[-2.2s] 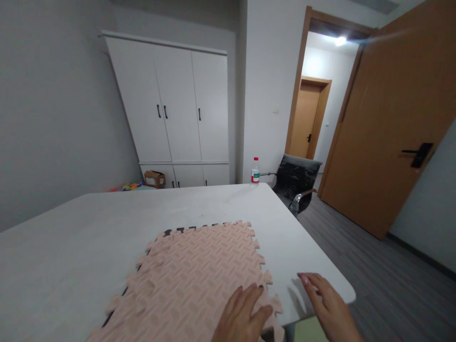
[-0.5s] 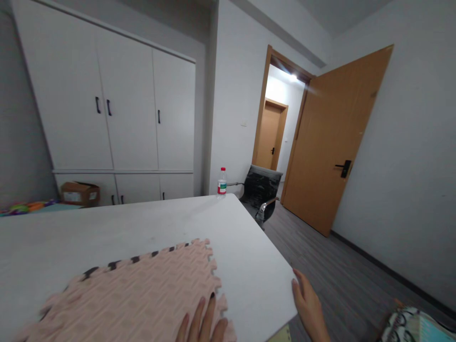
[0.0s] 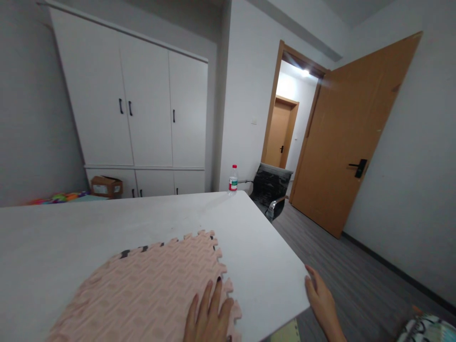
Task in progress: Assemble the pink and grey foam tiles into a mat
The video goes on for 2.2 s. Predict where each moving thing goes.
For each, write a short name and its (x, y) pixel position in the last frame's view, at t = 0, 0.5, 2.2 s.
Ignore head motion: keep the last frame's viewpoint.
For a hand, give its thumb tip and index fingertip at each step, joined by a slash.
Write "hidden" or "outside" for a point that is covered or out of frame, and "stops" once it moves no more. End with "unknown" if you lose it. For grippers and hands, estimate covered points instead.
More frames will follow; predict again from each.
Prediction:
pink foam tile: (153, 290) (153, 290) (0, 243)

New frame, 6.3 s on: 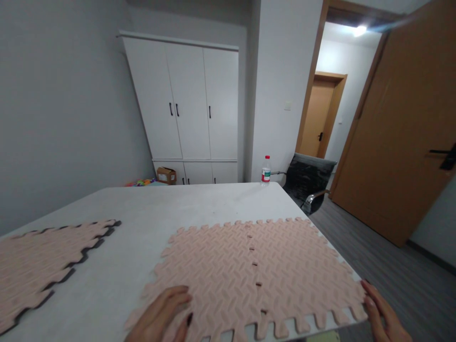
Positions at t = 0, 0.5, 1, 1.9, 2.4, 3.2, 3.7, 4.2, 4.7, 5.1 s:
pink foam tile: (39, 263) (39, 263) (39, 263) (39, 263) (39, 263) (39, 263) outside (244, 203) (269, 193) (271, 202)

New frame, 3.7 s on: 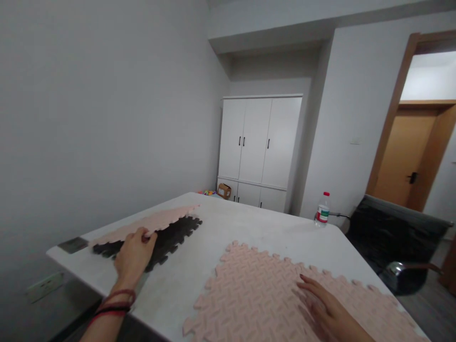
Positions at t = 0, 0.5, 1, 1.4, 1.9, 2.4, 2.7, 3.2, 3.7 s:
pink foam tile: (151, 222) (305, 235) (330, 235) (331, 248) (331, 248) (330, 248) (329, 248) (324, 247) (324, 247)
left hand: (156, 232)/(151, 234) (282, 217)/(279, 222) (312, 234)/(310, 237) (307, 253)/(302, 250) (309, 257)/(302, 250) (311, 259)/(304, 247) (314, 264)/(313, 254) (314, 264)/(313, 255) (311, 259)/(320, 257)
right hand: (308, 299)/(299, 286) (356, 254)/(339, 258) (379, 257)/(371, 260) (376, 273)/(377, 274) (375, 278)/(378, 282) (379, 280)/(377, 281) (374, 273)/(377, 271) (337, 263)/(354, 257) unknown

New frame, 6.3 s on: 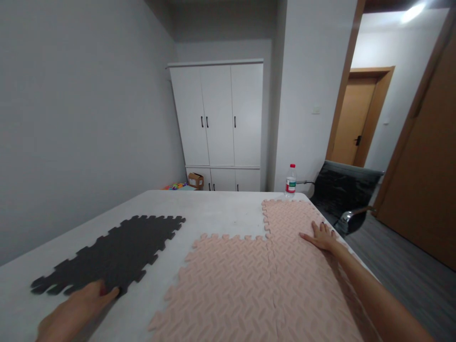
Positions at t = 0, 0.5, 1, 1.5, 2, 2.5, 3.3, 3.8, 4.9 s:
grey foam tile: (118, 252) (141, 233) (160, 218) (232, 217) (235, 210) (238, 217) (236, 216) stops

